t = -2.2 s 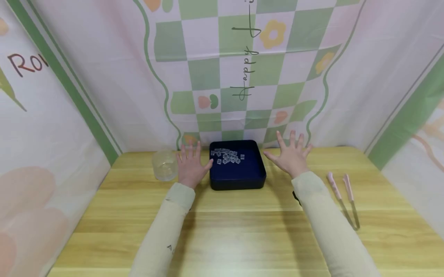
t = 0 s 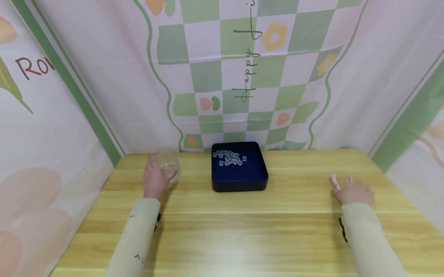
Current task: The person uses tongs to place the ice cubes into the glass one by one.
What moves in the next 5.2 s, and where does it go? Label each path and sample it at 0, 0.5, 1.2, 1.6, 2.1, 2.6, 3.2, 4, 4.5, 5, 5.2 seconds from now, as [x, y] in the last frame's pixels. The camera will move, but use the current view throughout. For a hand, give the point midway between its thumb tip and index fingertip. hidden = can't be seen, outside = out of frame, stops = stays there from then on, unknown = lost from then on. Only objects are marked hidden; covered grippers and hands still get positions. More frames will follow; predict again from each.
clear drinking glass: [168, 166] [167, 166] [169, 166] [169, 166] [169, 166] [170, 166] [176, 166] [177, 167] [178, 168] [182, 167] [184, 166]
pink-tipped metal tongs: [341, 185] [338, 184] [333, 180] [329, 179] [325, 174] [314, 165] [295, 158] [276, 157] [270, 159] [265, 159] [264, 158]
left hand: [173, 163] [175, 164] [174, 165] [174, 166] [174, 167] [175, 164] [181, 165] [184, 163] [186, 163] [189, 162] [190, 162]
right hand: [351, 187] [348, 190] [334, 183] [340, 188] [337, 179] [324, 169] [307, 161] [290, 159] [284, 160] [280, 161] [279, 160]

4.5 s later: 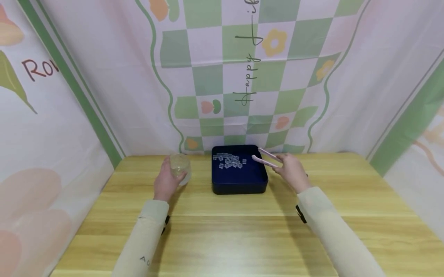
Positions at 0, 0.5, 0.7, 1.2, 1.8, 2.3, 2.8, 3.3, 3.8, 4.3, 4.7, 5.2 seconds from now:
clear drinking glass: [180, 168] [183, 168] [184, 168] [185, 168] [186, 168] [189, 168] [191, 168] [192, 168] stops
pink-tipped metal tongs: [271, 159] [266, 161] [265, 160] [260, 160] [257, 161] [255, 161] [254, 161] [254, 163] [256, 162] [255, 159] [241, 156] [222, 158]
clear ice cube: [244, 162] [244, 162] [244, 162] [244, 162] [244, 162] [244, 162] [244, 162] [243, 162] [244, 160] [242, 154] [227, 152] [207, 156]
left hand: [186, 165] [189, 164] [191, 164] [192, 164] [193, 163] [196, 164] [197, 165] [198, 165] stops
right hand: [284, 163] [280, 164] [278, 163] [273, 163] [270, 163] [269, 164] [268, 164] [269, 165] [271, 165] [268, 160] [254, 157] [235, 159]

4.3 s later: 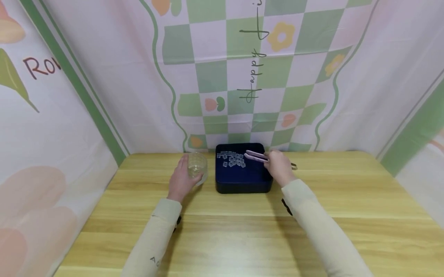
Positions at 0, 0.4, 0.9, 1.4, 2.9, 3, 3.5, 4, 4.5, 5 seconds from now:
pink-tipped metal tongs: [260, 158] [245, 155] [225, 157] [218, 162] [247, 154] [250, 156] [255, 164] stops
clear ice cube: [246, 153] [230, 151] [210, 154] [202, 160] hidden hidden hidden hidden hidden hidden
right hand: [273, 159] [258, 156] [239, 159] [232, 163] [261, 156] [264, 158] [268, 165] [269, 170] stops

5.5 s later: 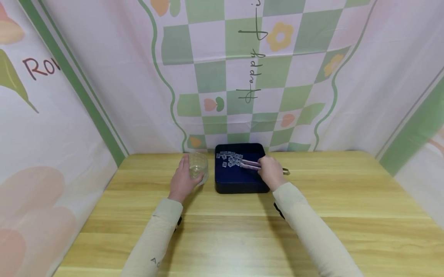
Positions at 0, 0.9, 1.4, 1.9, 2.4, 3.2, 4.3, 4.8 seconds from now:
pink-tipped metal tongs: [254, 165] [245, 153] [223, 158] [218, 162] [218, 163] [233, 155] [248, 165] [248, 165]
clear ice cube: [241, 163] [229, 149] [207, 155] [203, 160] hidden hidden hidden hidden
right hand: [269, 168] [258, 155] [238, 160] [233, 164] [233, 164] [247, 156] [263, 168] [262, 169]

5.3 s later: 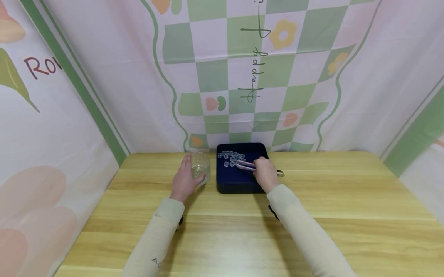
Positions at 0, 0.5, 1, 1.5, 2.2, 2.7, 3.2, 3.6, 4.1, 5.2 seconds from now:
pink-tipped metal tongs: [250, 165] [251, 164] [248, 157] [232, 156] [220, 163] [219, 163] [221, 161] [230, 156] [247, 159] [252, 162]
clear ice cube: [238, 163] [238, 161] [233, 151] [216, 152] [205, 159] hidden hidden hidden hidden hidden
right hand: [264, 169] [265, 166] [260, 158] [246, 158] [234, 165] [233, 165] [234, 163] [245, 158] [260, 161] [268, 166]

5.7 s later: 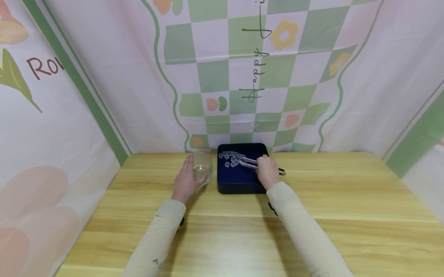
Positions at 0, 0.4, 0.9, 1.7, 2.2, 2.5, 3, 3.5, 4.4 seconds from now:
pink-tipped metal tongs: [253, 163] [252, 164] [254, 164] [244, 155] [223, 158] [219, 162] [218, 163] [221, 161] [237, 159]
clear ice cube: [241, 160] [241, 162] [242, 160] [230, 150] [207, 155] [203, 159] [203, 161] hidden hidden
right hand: [268, 167] [267, 168] [268, 168] [258, 157] [238, 160] [234, 164] [233, 165] [235, 163] [251, 161]

